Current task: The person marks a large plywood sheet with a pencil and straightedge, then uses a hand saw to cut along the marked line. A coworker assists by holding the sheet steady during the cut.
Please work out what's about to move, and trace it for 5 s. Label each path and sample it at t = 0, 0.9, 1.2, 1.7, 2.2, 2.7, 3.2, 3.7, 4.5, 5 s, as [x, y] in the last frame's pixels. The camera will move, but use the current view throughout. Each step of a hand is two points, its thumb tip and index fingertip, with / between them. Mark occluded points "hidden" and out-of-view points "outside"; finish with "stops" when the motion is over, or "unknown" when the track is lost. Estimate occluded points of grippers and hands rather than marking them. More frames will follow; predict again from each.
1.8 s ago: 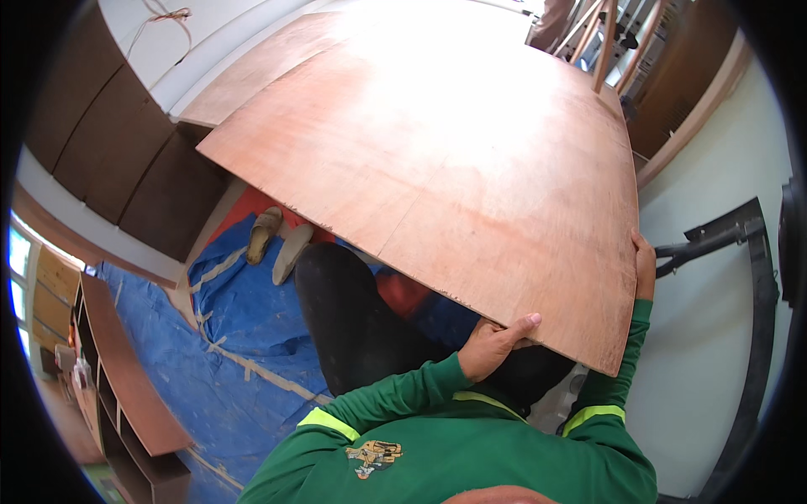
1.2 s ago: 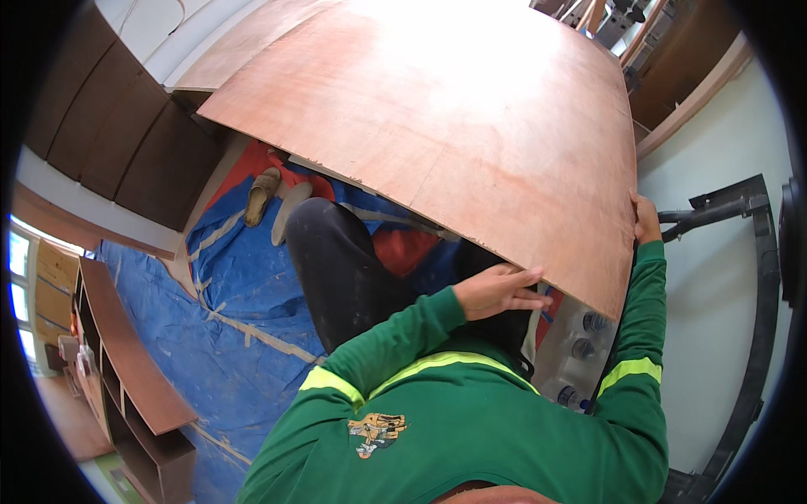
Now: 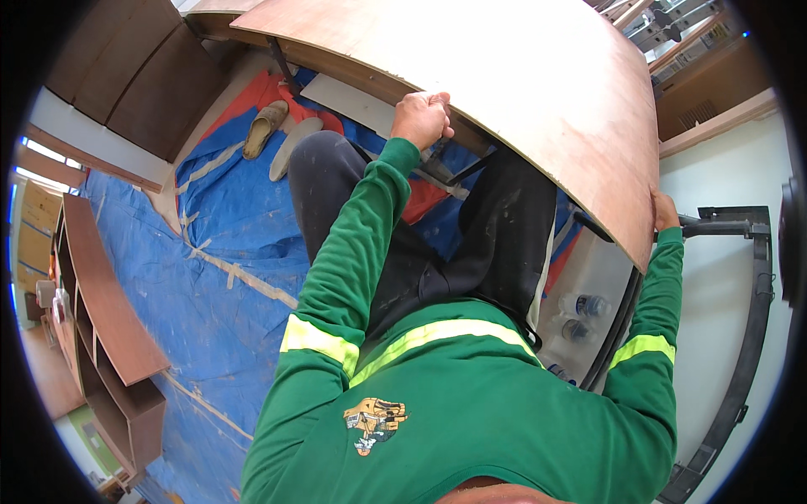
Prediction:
large plywood sheet: [517, 69] [511, 45] [493, 26] [502, 26] [492, 24] [502, 20] stops
left hand: [445, 93]/[448, 106] [455, 81]/[460, 90] [461, 77]/[464, 91] [425, 63]/[428, 68] [426, 68]/[429, 77] [454, 86]/[452, 99] [445, 162]/[427, 156] [422, 181]/[410, 176] [424, 68]/[413, 48] [423, 86]/[413, 59]
right hand: [650, 181]/[642, 188] [646, 174]/[645, 188] [646, 168]/[654, 181] [590, 182]/[591, 151] [592, 191]/[586, 157] [562, 162]/[567, 142] [505, 91]/[507, 70] [491, 103]/[498, 87] [481, 100]/[489, 88] [481, 100]/[489, 88]

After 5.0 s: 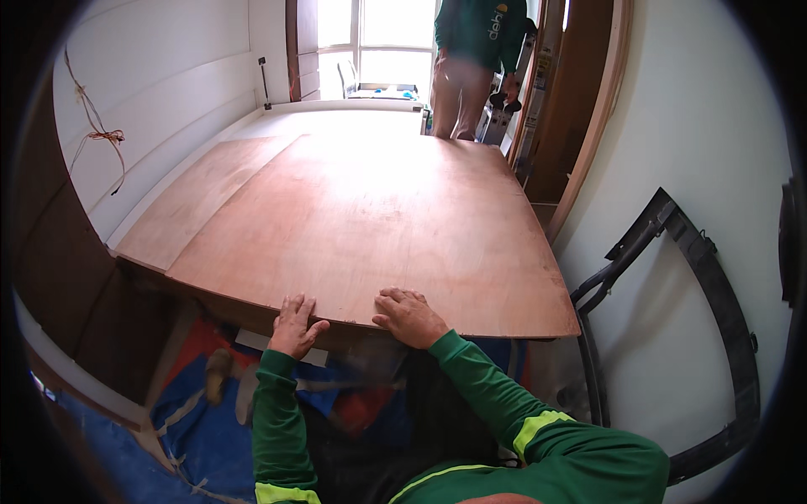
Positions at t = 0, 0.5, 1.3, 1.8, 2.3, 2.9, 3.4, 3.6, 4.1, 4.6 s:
yellow pencil: hidden hidden [428, 88] [455, 95] [440, 243] [437, 310] [551, 346] [655, 443] [651, 427] [511, 307]
left hand: [327, 324]/[311, 300] [328, 327]/[312, 301] [348, 305]/[328, 280] [345, 303]/[322, 276] [354, 312]/[337, 290] [346, 319]/[332, 297] [348, 321]/[333, 299] [346, 322]/[331, 299] [344, 324]/[330, 301] [354, 302]/[347, 281]
right hand: [376, 318]/[379, 300] [379, 317]/[381, 300] [482, 116]/[489, 70] [454, 98]/[452, 82] [425, 235]/[423, 228] [422, 295]/[419, 285] [556, 301]/[544, 255] [641, 468]/[700, 339] [625, 413]/[670, 312] [519, 289]/[516, 274]

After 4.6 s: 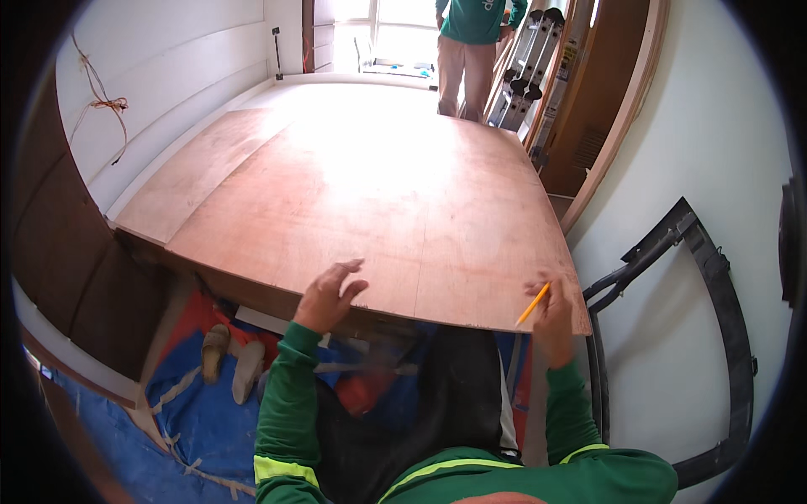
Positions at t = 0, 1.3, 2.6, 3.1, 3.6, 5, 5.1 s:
large plywood sheet: [385, 202] [385, 202] [354, 275] [379, 214] [396, 197] outside outside
yellow pencil: [533, 304] hidden [318, 429] [246, 345] [235, 315] outside outside
left hand: [367, 286]/[360, 262] [325, 445]/[328, 446] [306, 406]/[310, 394] [258, 331]/[262, 338] [251, 288]/[261, 309] outside outside
right hand: [539, 285]/[538, 269] [475, 318]/[479, 292] [415, 315]/[386, 286] [518, 335]/[534, 333] [544, 327]/[529, 346] unknown

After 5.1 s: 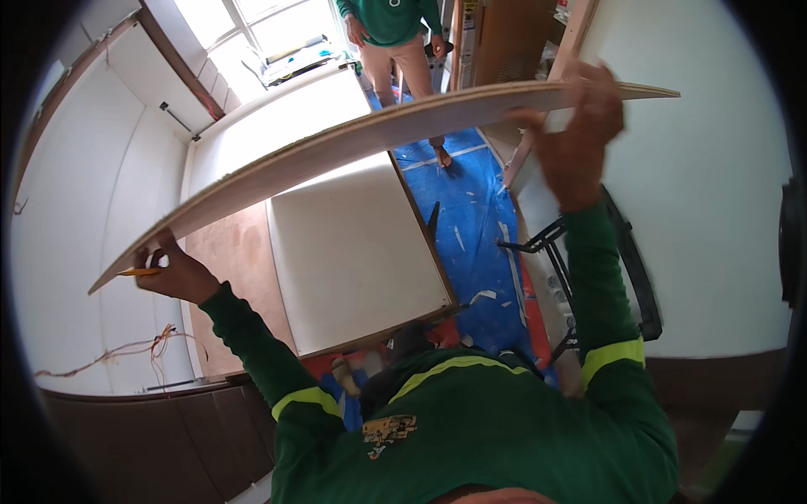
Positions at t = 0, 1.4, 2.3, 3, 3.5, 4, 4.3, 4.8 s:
large plywood sheet: [372, 136] [355, 143] [658, 376] outside outside outside outside outside
yellow pencil: [141, 271] hidden hidden hidden hidden outside outside outside
right hand: [512, 101]/[567, 62] [612, 178]/[627, 221] [694, 453]/[680, 463] unknown

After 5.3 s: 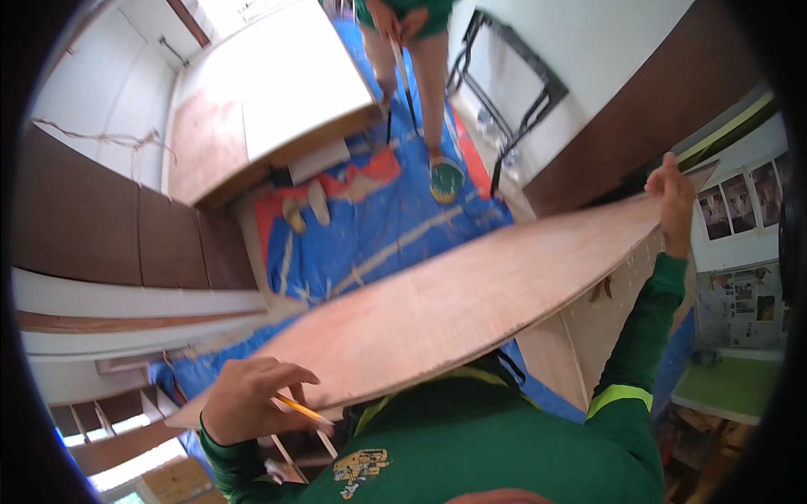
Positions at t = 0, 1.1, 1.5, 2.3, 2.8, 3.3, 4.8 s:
large plywood sheet: [435, 309] [436, 310] [427, 323] [445, 315] [431, 322] stops
yellow pencil: [300, 408] [302, 397] [298, 404] [288, 396] stops
left hand: [328, 431]/[308, 385] [303, 431]/[315, 381] [303, 439]/[311, 388] [297, 439]/[313, 377] [292, 442]/[314, 386] stops
right hand: [665, 153]/[653, 184] [662, 183]/[670, 189] [658, 202]/[658, 197] [658, 188]/[664, 194] stops

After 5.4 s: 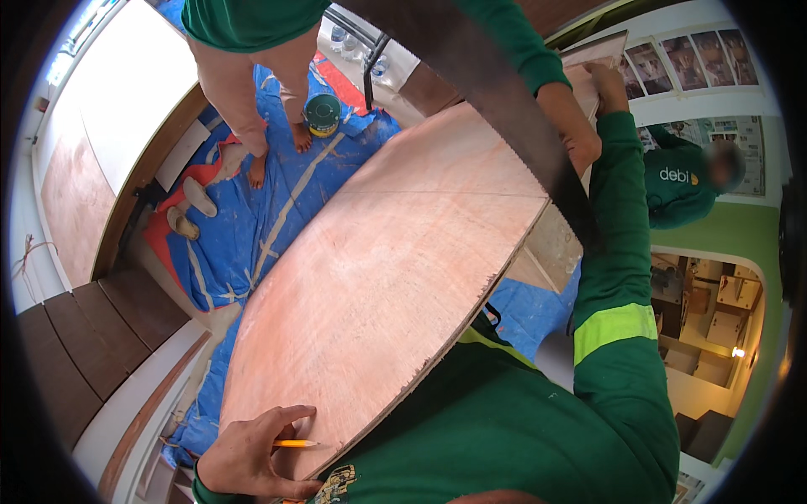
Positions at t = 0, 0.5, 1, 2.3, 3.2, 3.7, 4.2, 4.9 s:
large plywood sheet: [385, 271] [386, 265] [381, 274] [382, 279] [374, 261] [364, 264] [360, 271] [365, 266]
yellow pencil: [295, 444] [290, 439] [291, 441] [297, 440] [294, 428] stops
left hand: [329, 500]/[300, 412] [324, 489]/[299, 408] [324, 492]/[299, 413] [330, 493]/[303, 413] [316, 473]/[308, 404] stops

